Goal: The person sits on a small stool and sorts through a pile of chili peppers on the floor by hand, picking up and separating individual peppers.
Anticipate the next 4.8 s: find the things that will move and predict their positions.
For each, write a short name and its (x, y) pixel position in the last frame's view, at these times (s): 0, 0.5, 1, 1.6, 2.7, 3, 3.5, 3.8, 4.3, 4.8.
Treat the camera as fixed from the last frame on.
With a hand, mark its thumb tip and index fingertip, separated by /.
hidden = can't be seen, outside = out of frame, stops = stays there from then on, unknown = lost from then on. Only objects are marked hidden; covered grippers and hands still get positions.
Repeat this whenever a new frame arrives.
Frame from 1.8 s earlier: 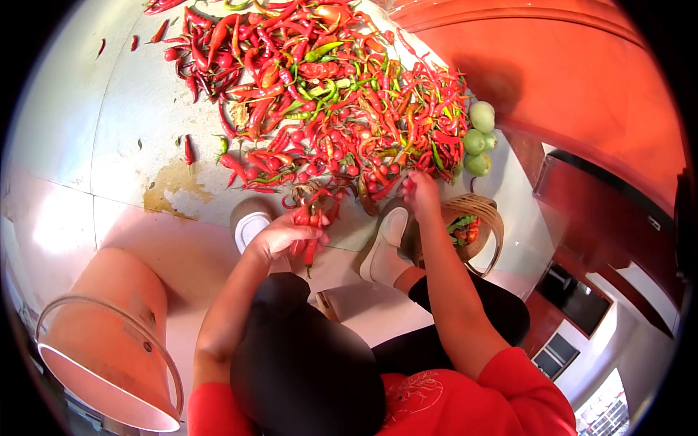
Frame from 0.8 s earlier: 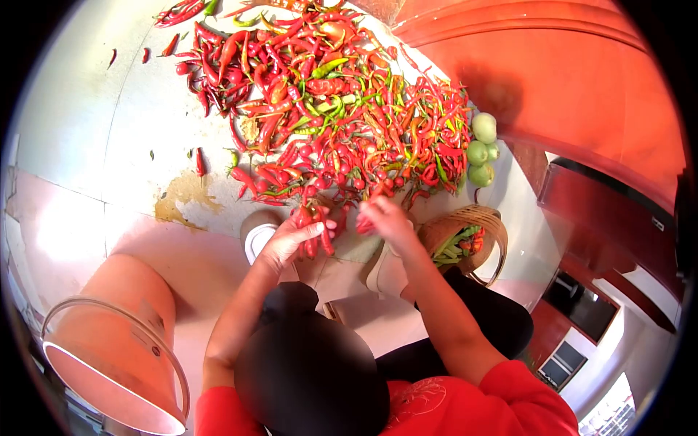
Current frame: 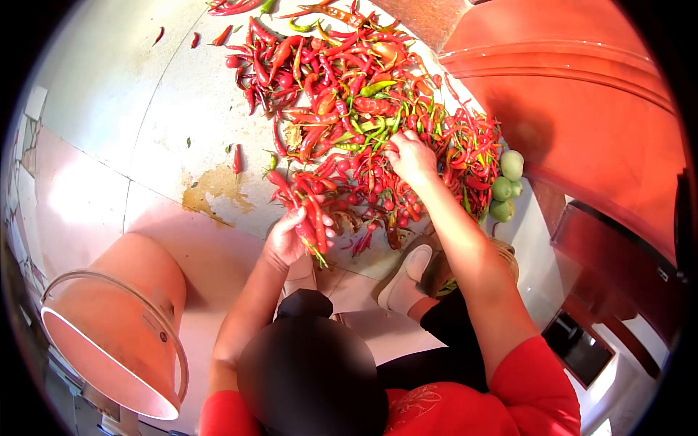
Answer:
bunch of red chili peppers: (310, 218) (263, 228) (278, 236) (292, 238) (284, 238) (297, 243) (326, 237) (329, 232) (329, 234) (137, 406)
left hand: (296, 207)/(320, 197) (250, 213)/(269, 198) (263, 220)/(283, 207) (278, 218)/(298, 209) (271, 220)/(292, 211) (291, 227)/(307, 221) (311, 216)/(346, 203) (315, 213)/(349, 199) (335, 231)/(346, 205) (129, 412)/(89, 364)
right hand: (388, 154)/(392, 143) (367, 163)/(362, 154) (343, 281)/(348, 276) (365, 244)/(371, 244) (346, 244)/(350, 246) (353, 246)/(355, 249) (323, 248)/(338, 217) (347, 246)/(355, 215) (355, 236)/(354, 211) (336, 183)/(335, 172)

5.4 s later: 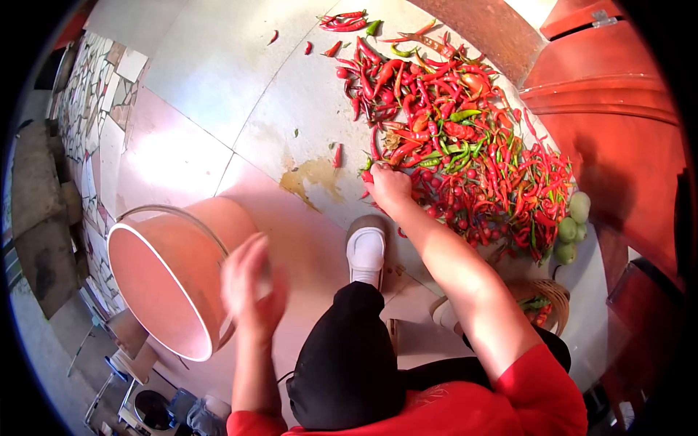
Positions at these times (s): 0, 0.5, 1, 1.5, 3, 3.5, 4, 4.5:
handful of red chili peppers: (369, 175) (392, 141) (396, 133) (417, 180) (405, 183) (407, 183) (448, 201) (424, 200)
left hand: (271, 263)/(256, 245) (343, 156)/(333, 154) (369, 191)/(366, 182) (370, 194)/(370, 184) (367, 189)/(366, 194) (376, 208)/(371, 208) (396, 224)/(396, 224) (398, 235)/(398, 233)
right hand: (367, 184)/(378, 173) (385, 152)/(390, 147) (386, 138)/(389, 144) (415, 187)/(416, 182) (404, 187)/(410, 173) (409, 188)/(415, 174) (436, 203)/(441, 197) (429, 204)/(429, 189)

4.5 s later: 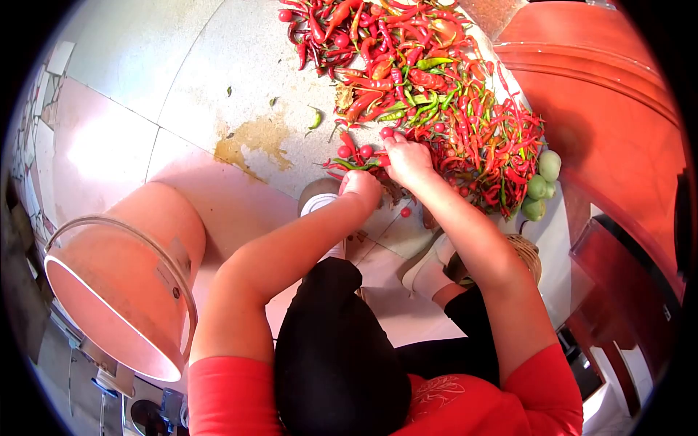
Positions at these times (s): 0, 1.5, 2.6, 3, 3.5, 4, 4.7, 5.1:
handful of red chili peppers: (386, 158) (370, 181) hidden hidden hidden hidden hidden hidden
left hand: (358, 199)/(357, 197) (353, 137)/(390, 150) (203, 371)/(159, 357) (192, 355)/(149, 358) (185, 354)/(145, 356) (214, 364)/(198, 354) (396, 254)/(421, 210) (465, 221)/(482, 216)
right hand: (392, 162)/(391, 145) (395, 199)/(397, 167) (546, 424)/(561, 415) outside outside (584, 387)/(592, 377) (520, 126)/(522, 104) (528, 136)/(529, 133)

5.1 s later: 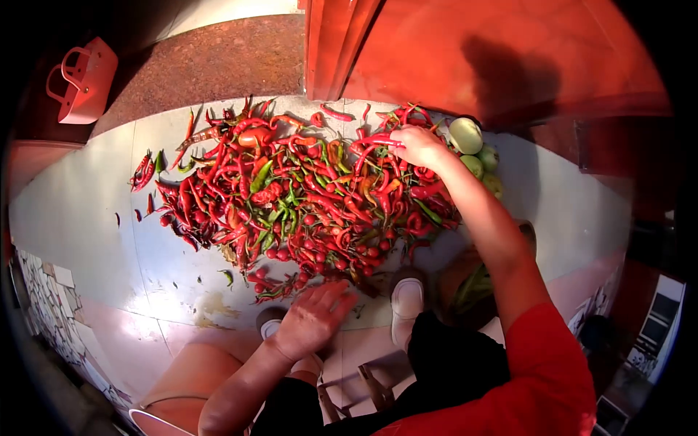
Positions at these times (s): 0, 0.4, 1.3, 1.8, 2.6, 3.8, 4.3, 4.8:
bunch of long red chili peppers: (381, 141) (394, 142) (349, 155) (406, 139) (320, 285) (303, 290) stops
left hand: (333, 312)/(347, 297) (324, 323)/(332, 307) (332, 316)/(339, 299) (339, 314)/(344, 294) (320, 263)/(329, 265) (310, 273)/(316, 272) stops
right hand: (394, 148)/(396, 141) (399, 156)/(401, 162) (367, 156)/(366, 151) (403, 159)/(407, 151) (399, 158)/(412, 163) (428, 138)/(423, 125) (421, 139)/(417, 122) (403, 138)/(407, 126)

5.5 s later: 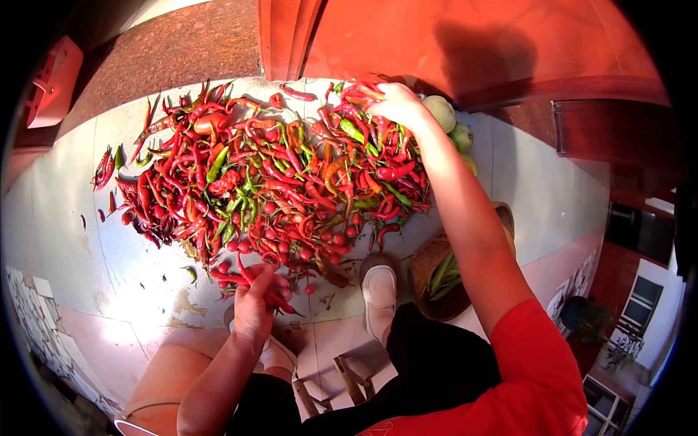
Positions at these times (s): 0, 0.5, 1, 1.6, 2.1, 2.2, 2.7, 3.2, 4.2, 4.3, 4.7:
bunch of long red chili peppers: (263, 288) (266, 289) (264, 289) (273, 237) (261, 288) (262, 290) (266, 290) (269, 276) (256, 293) stops
left hand: (267, 268)/(273, 267) (266, 269)/(272, 267) (265, 269)/(271, 267) (285, 254)/(278, 223) (254, 276)/(273, 261) (259, 281)/(279, 268) (267, 280)/(282, 264) (273, 266)/(291, 249) (254, 284)/(278, 278) stops
right hand: (369, 112)/(373, 96) (357, 113)/(363, 101) (365, 113)/(377, 103) (275, 257)/(271, 226) (382, 144)/(382, 138) (413, 127)/(415, 118) (435, 129)/(434, 125) (310, 236)/(298, 219) (379, 99)/(383, 91) (373, 94)/(376, 86) (362, 102)/(358, 90)

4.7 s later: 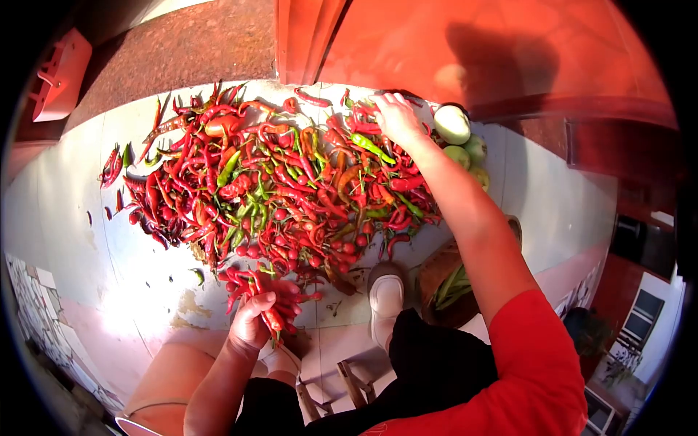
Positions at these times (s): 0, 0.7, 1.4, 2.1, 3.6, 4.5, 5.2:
bunch of long red chili peppers: (267, 300) (269, 301) (218, 360) outside hidden hidden hidden
left hand: (268, 295)/(291, 289) (267, 295)/(291, 289) outside/(191, 404) outside (391, 358)/(388, 347) (385, 288)/(386, 274) (370, 294)/(371, 287)
right hand: (378, 110)/(374, 98) (372, 138)/(374, 124) outside outside (475, 219)/(473, 209) (429, 224)/(431, 214) (435, 213)/(440, 203)

